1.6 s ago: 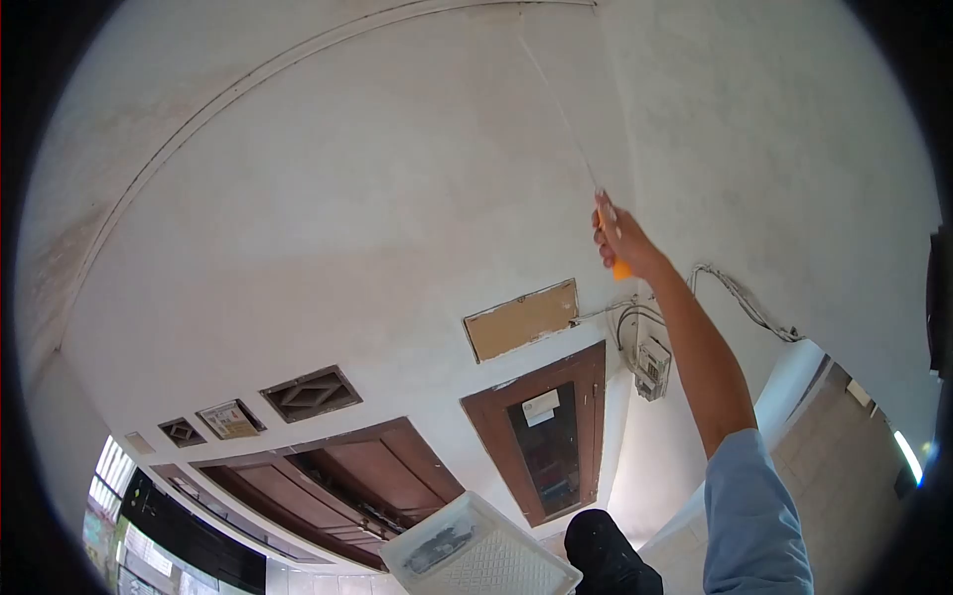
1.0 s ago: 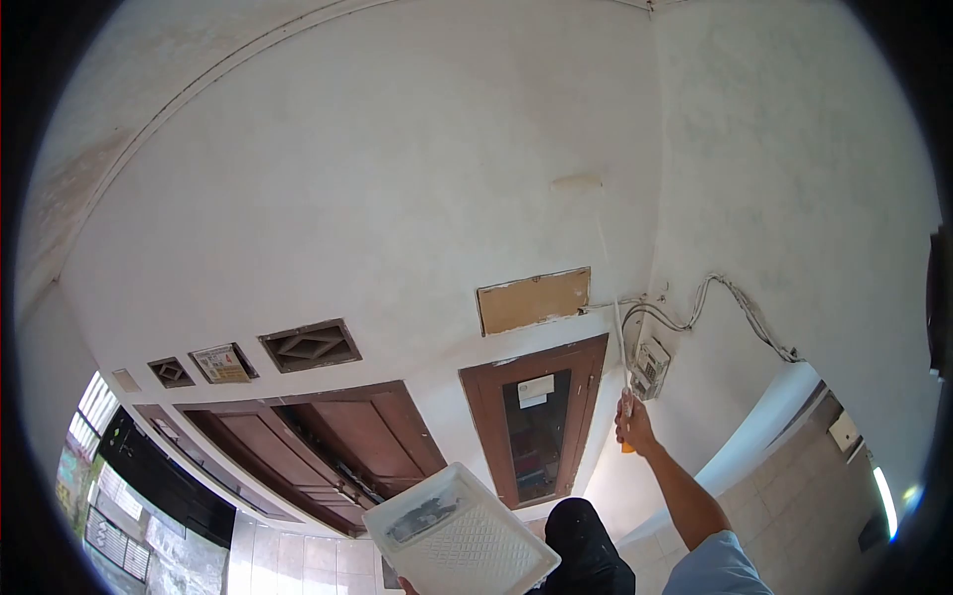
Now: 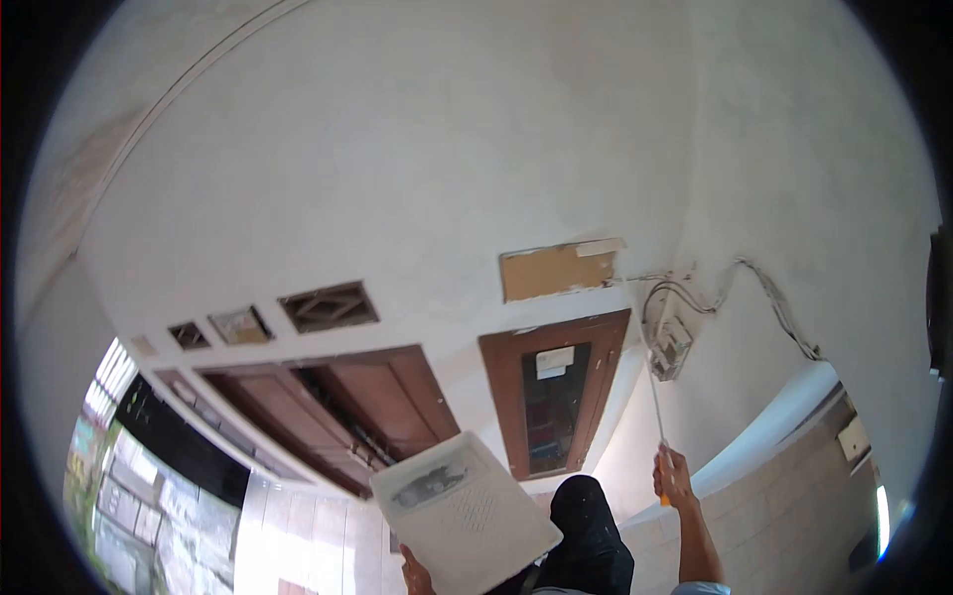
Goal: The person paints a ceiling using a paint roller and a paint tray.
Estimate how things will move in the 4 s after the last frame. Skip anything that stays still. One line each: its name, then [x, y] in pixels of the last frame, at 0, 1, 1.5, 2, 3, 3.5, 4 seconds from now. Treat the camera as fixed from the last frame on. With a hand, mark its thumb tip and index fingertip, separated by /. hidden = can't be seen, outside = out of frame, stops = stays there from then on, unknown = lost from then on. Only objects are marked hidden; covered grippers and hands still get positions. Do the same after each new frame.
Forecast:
white plastic paint tray: [462, 515] [408, 489] [408, 502] [431, 533] [441, 530] [444, 527] [443, 519]
long paint roller with orange handle: [649, 372] [520, 460] [477, 489] hidden [640, 346] [640, 355] [666, 346]
left hand: [404, 542]/[424, 539] [379, 530]/[400, 535] [381, 532]/[408, 542] [393, 556]/[424, 559] [401, 551]/[429, 556] stops
right hand: [665, 445]/[659, 467] [637, 526]/[625, 512] [621, 536]/[612, 536] [711, 303]/[694, 314] [644, 356]/[651, 331] [637, 376]/[646, 349] [660, 384]/[661, 348]

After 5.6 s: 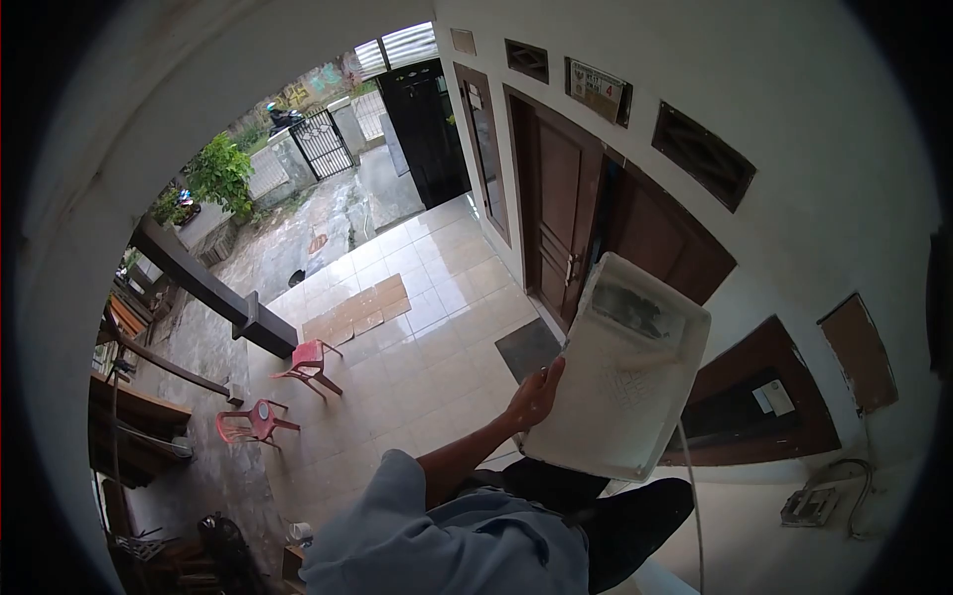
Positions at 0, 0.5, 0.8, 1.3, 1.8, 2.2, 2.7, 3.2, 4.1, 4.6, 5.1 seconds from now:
white plastic paint tray: hidden hidden [632, 389] [632, 378] [639, 379] [641, 391] [647, 390] [644, 371] [645, 381] [642, 378] [640, 341]
long paint roller with orange handle: hidden hidden [691, 459] [695, 470] [700, 474] [688, 480] [690, 474] [714, 476] [687, 468] [687, 475] [689, 503]

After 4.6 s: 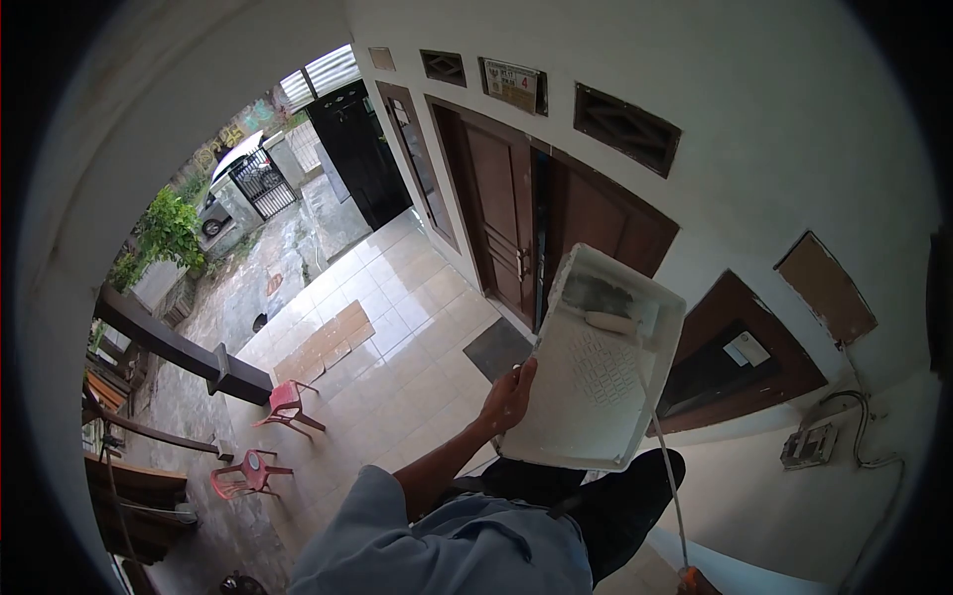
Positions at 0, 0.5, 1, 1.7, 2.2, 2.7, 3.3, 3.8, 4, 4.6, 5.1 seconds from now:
white plastic paint tray: [596, 360] [585, 325] [565, 309] [548, 299] [546, 288] [552, 293] [554, 296] [557, 301] [558, 303] [581, 334] [605, 406]
long paint roller with orange handle: [663, 446] [672, 473] [656, 473] [687, 490] [659, 496] [688, 491] [650, 503] [627, 470] [639, 469] [726, 403] hidden
left hand: [529, 360]/[536, 375] [506, 329]/[524, 340] [487, 322]/[508, 327] [480, 314]/[498, 320] [481, 306]/[500, 309] [482, 306]/[505, 311] [483, 304]/[509, 310] [483, 310]/[510, 313] [483, 312]/[509, 315] [505, 342]/[516, 332] [527, 383]/[546, 388]
right hand: [695, 581]/[684, 578] outside outside outside outside outside outside outside/[694, 585] outside/[697, 585] [700, 573]/[693, 564] [853, 500]/[831, 492]

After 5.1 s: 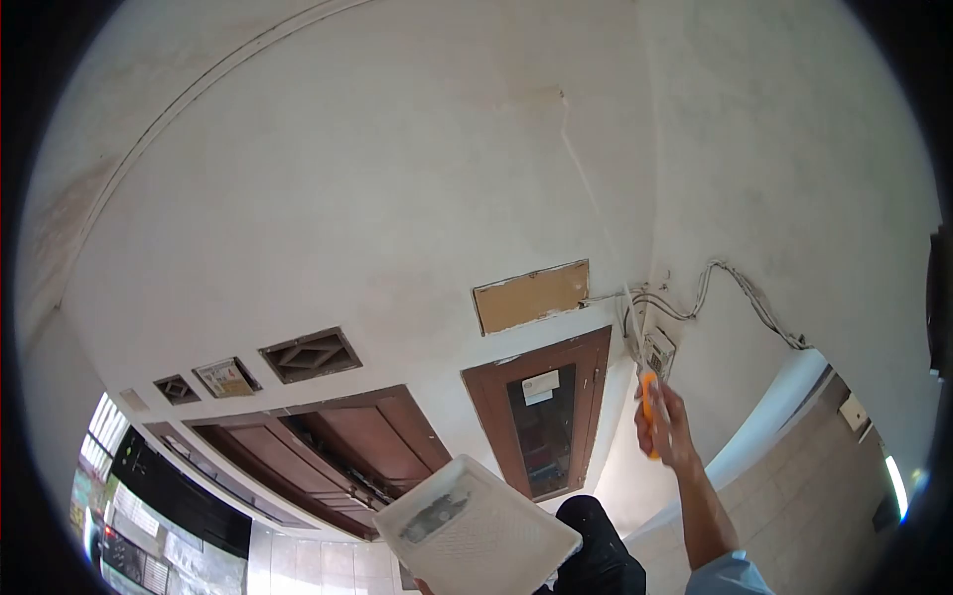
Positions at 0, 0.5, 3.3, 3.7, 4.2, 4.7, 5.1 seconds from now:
long paint roller with orange handle: [614, 260] [612, 230] [609, 186] [592, 284] [598, 240] [591, 251] [584, 340]
left hand: [410, 576]/[430, 565] [433, 580]/[437, 578] unknown
right hand: [656, 384]/[639, 402] [633, 337]/[633, 338] [647, 302]/[643, 275] [607, 397]/[617, 378] [627, 356]/[629, 332] [594, 354]/[598, 328] [583, 449]/[588, 433]

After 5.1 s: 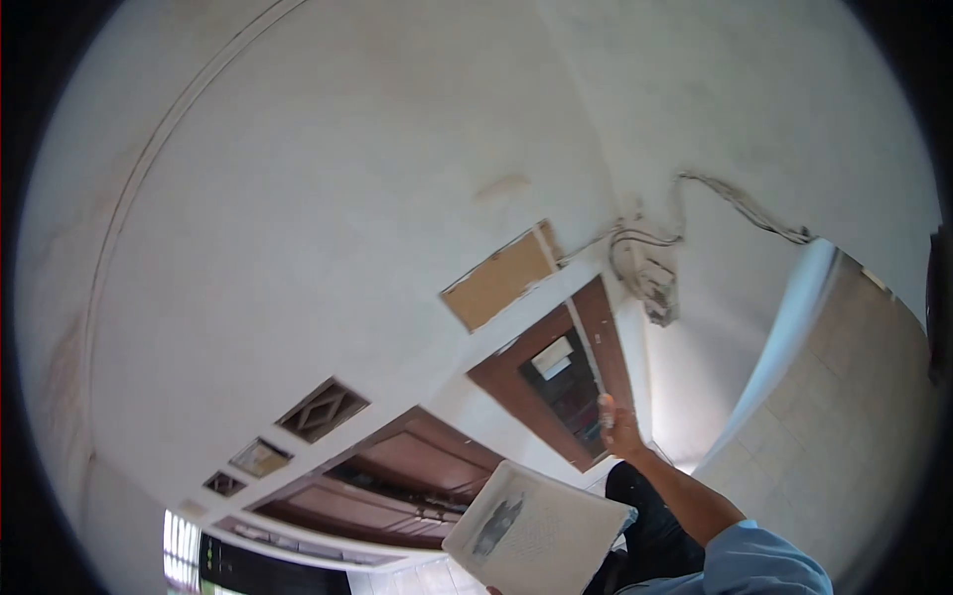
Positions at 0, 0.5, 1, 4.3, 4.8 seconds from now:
long paint roller with orange handle: [569, 305] [561, 245] hidden hidden [596, 505]
right hand: [605, 419]/[605, 400] [600, 348]/[597, 348] unknown

